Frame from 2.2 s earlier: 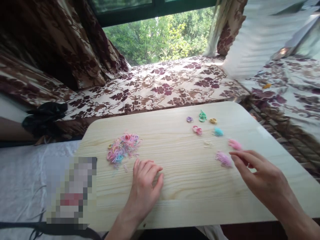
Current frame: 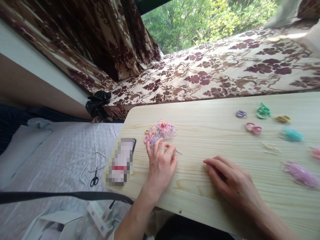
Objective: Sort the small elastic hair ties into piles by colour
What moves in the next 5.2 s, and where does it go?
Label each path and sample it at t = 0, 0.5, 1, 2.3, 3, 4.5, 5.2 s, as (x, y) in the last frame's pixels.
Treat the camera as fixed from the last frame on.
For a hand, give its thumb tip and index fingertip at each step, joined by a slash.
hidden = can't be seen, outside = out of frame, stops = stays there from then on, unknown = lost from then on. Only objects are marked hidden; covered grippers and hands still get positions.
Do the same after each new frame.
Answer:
small pink hair tie: (178, 152) (178, 151) (201, 161) outside hidden hidden hidden
left hand: (173, 153)/(177, 150) (176, 152)/(179, 155) (194, 159)/(199, 164) (190, 164)/(197, 159) (192, 166)/(198, 160) (190, 168)/(196, 158) (156, 162)/(162, 161)
right hand: (209, 165)/(204, 164) (210, 165)/(204, 163) (209, 165)/(205, 164) outside outside outside (200, 168)/(193, 166)

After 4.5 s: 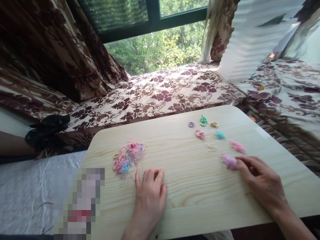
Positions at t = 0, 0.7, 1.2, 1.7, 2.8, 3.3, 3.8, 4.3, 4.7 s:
small lilac hair tie: hidden (144, 179) (144, 179) (143, 179) (158, 183) (190, 176) (232, 162) hidden hidden
left hand: (161, 182)/(165, 170) (126, 188)/(132, 184) (137, 181)/(142, 179) (139, 177)/(142, 179) (151, 185)/(157, 188) (150, 185)/(157, 182) (150, 184)/(155, 180) (129, 183)/(135, 177) (131, 187)/(136, 177)
right hand: (239, 159)/(236, 160) (165, 180)/(159, 181) (165, 178)/(160, 179) (166, 178)/(161, 179) (164, 180)/(162, 185) (193, 176)/(191, 178) (234, 162)/(234, 162) (192, 180)/(189, 174) (169, 186)/(165, 183)

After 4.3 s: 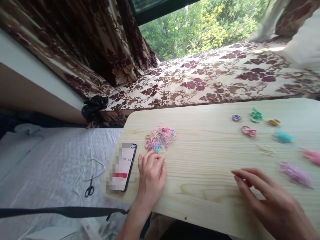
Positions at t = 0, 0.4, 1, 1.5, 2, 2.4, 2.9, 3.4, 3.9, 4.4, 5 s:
small lilac hair tie: hidden hidden (169, 164) (182, 169) (183, 168) (207, 172) (298, 186) (309, 179) hidden hidden hidden
left hand: (161, 164)/(166, 159) (162, 167)/(167, 160) (175, 172)/(179, 163) (170, 171)/(174, 164) (164, 169)/(170, 163) (170, 171)/(175, 166) (172, 168)/(177, 164) (165, 167)/(168, 162) (160, 162)/(165, 161) (164, 161)/(166, 163) (165, 164)/(168, 169)
right hand: (238, 181)/(233, 173) (205, 178)/(199, 174) (205, 177)/(199, 174) (196, 171)/(193, 174) (189, 166)/(190, 174) (210, 171)/(209, 179) (300, 187)/(294, 191) (316, 182)/(311, 182) (211, 175)/(209, 177) (211, 174)/(208, 175) (211, 174)/(208, 175)

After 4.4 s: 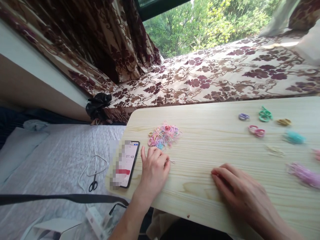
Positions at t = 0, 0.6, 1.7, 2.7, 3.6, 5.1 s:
small pastel hair tie: (173, 161) (171, 162) (208, 172) hidden hidden hidden
left hand: (167, 159)/(169, 162) (168, 162)/(171, 167) (196, 172)/(209, 173) (184, 172)/(190, 170) (169, 171)/(175, 166) (152, 154)/(156, 155)

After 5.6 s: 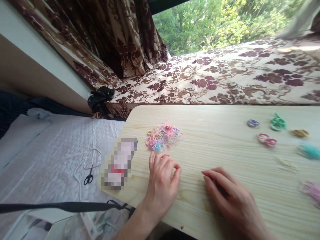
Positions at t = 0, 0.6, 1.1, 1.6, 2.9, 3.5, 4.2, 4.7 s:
small lilac hair tie: (179, 167) (197, 178) (226, 187) outside hidden hidden hidden hidden
small turquoise hair tie: hidden hidden hidden hidden (152, 156) (157, 163) (166, 169) (217, 202)
left hand: (175, 167)/(179, 170) (190, 175)/(196, 180) (184, 174)/(191, 170) (187, 175)/(193, 172) (148, 166)/(151, 156) (156, 165)/(155, 164) (162, 166)/(166, 172) (208, 200)/(217, 216)
right hand: (207, 177)/(201, 173) (207, 182)/(203, 178) (231, 189)/(224, 190) outside (206, 185)/(202, 175) (205, 184)/(201, 177) (206, 183)/(200, 176) (240, 213)/(221, 197)

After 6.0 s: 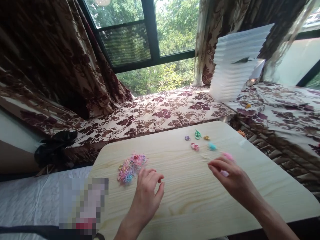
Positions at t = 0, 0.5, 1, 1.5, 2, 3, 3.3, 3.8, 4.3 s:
small turquoise hair tie: (208, 165) (217, 145) hidden hidden hidden hidden hidden hidden hidden
left hand: (159, 181)/(164, 180) (156, 178)/(159, 177) (147, 182)/(151, 182) (124, 186)/(128, 184) (126, 179)/(128, 179) (125, 175)/(128, 176) (124, 174)/(128, 173) (123, 174)/(129, 168) (124, 174)/(130, 171)
right hand: (210, 164)/(207, 167) (218, 145)/(217, 147) (199, 157)/(199, 157) (168, 180)/(165, 178) stops

